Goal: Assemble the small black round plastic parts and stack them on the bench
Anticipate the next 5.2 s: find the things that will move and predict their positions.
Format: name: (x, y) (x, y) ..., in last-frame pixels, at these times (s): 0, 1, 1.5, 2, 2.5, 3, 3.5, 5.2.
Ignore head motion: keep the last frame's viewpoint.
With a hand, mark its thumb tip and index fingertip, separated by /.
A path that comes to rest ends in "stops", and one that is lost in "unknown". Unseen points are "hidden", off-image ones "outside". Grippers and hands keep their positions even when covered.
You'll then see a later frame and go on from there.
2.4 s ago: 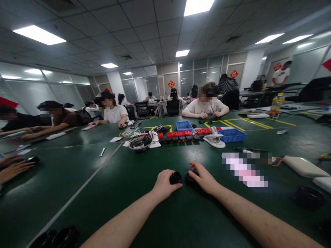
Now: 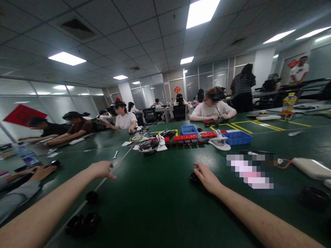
black plastic ring: (195, 177) (194, 177) (169, 176) (131, 185) (119, 186) (83, 184) (84, 195) (91, 198)
left hand: (116, 177)/(114, 168) (200, 183)/(195, 175) (174, 179)/(170, 174) (134, 188)/(131, 184) (121, 189)/(118, 184) (84, 181)/(84, 181) (89, 194)/(89, 185) (216, 234)/(213, 200)
right hand: (195, 169)/(193, 165) (198, 165)/(195, 162) (197, 167)/(195, 165) (195, 169)/(194, 167) (195, 169)/(193, 167) (196, 168)/(193, 166) (196, 168)/(193, 167) (269, 157)/(265, 147)

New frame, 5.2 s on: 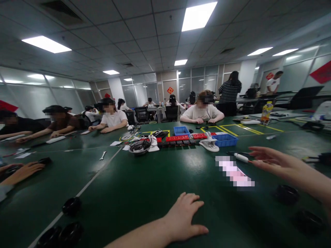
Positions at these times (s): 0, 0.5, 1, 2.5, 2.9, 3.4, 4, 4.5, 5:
black round plastic assembly: (286, 194) (285, 195) (262, 196) (183, 188) (183, 188) (182, 184) (184, 189) stops
left hand: (207, 234)/(204, 201) (200, 216)/(201, 205) (200, 218)/(201, 208) (185, 195)/(184, 183) (185, 194)/(181, 183) (184, 190)/(180, 180) (185, 196)/(184, 183) stops
right hand: (254, 160)/(251, 150) (283, 194)/(283, 189) (262, 200)/(254, 189) (187, 202)/(184, 189) (183, 199)/(187, 189) (183, 196)/(182, 176) (188, 200)/(185, 191) stops

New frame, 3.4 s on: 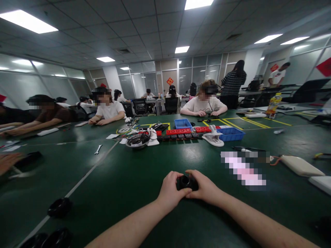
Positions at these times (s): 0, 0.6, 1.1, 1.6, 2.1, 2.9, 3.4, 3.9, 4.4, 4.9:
black round plastic assembly: (186, 183) (188, 188) (188, 188) (188, 188) (185, 184) (187, 189) (187, 189) (187, 189) (187, 188) (186, 186)
left hand: (189, 190)/(183, 179) (191, 198)/(189, 183) (191, 198)/(189, 183) (191, 197)/(187, 183) (190, 191)/(184, 182) (190, 200)/(186, 186) (191, 200)/(188, 186) (192, 199)/(188, 185) (190, 197)/(186, 184) (189, 196)/(186, 183)
right hand: (187, 197)/(185, 174) (193, 202)/(189, 192) (192, 201)/(189, 191) (191, 201)/(188, 189) (184, 194)/(192, 187) (193, 202)/(184, 186) (192, 201)/(189, 192) (192, 200)/(187, 191) (188, 201)/(192, 189) (190, 201)/(186, 179)

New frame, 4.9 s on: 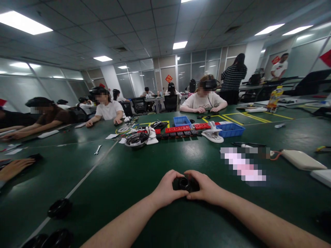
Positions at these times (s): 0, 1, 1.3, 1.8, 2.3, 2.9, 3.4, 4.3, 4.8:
right hand: (189, 199)/(185, 177) (191, 198)/(186, 189) (191, 198)/(186, 188) (191, 199)/(187, 186) (184, 191)/(190, 184) (190, 198)/(185, 186) (189, 199)/(187, 187) (189, 199)/(188, 187) (186, 190)/(190, 184)

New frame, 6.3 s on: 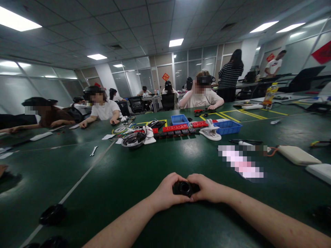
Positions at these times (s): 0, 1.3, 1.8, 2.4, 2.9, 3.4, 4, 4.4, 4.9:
left hand: (191, 202)/(187, 186) (187, 194)/(184, 182) (190, 198)/(185, 183) (190, 198)/(185, 180) (190, 199)/(185, 182) (190, 197)/(184, 183) (188, 194)/(182, 180) (191, 207)/(187, 189) (193, 208)/(187, 188)
right hand: (191, 202)/(188, 191) (188, 200)/(185, 184) (190, 201)/(188, 190) (189, 200)/(186, 189) (190, 200)/(186, 190) (189, 202)/(190, 187) (185, 199)/(184, 180) (193, 209)/(182, 194) (194, 208)/(186, 194)

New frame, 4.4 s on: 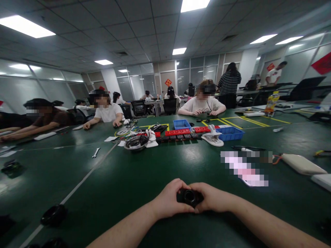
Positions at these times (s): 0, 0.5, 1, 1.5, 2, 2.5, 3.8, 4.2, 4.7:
black round plastic assembly: (189, 198) (190, 197) (189, 194) (185, 188) (189, 193) (189, 192) (188, 190) (186, 187) (190, 196)
left hand: (194, 213)/(190, 194) (197, 214)/(190, 194) (194, 208)/(188, 190) (190, 195)/(185, 184) (194, 205)/(190, 185) (195, 206)/(190, 187) (192, 199)/(187, 186) (190, 194)/(184, 184) (193, 210)/(191, 191)
right hand: (196, 216)/(185, 199) (197, 214)/(189, 200) (192, 212)/(191, 195) (187, 196)/(190, 190) (194, 208)/(188, 194) (193, 206)/(191, 195) (189, 202)/(192, 192) (185, 196)/(190, 190) (198, 211)/(188, 195)

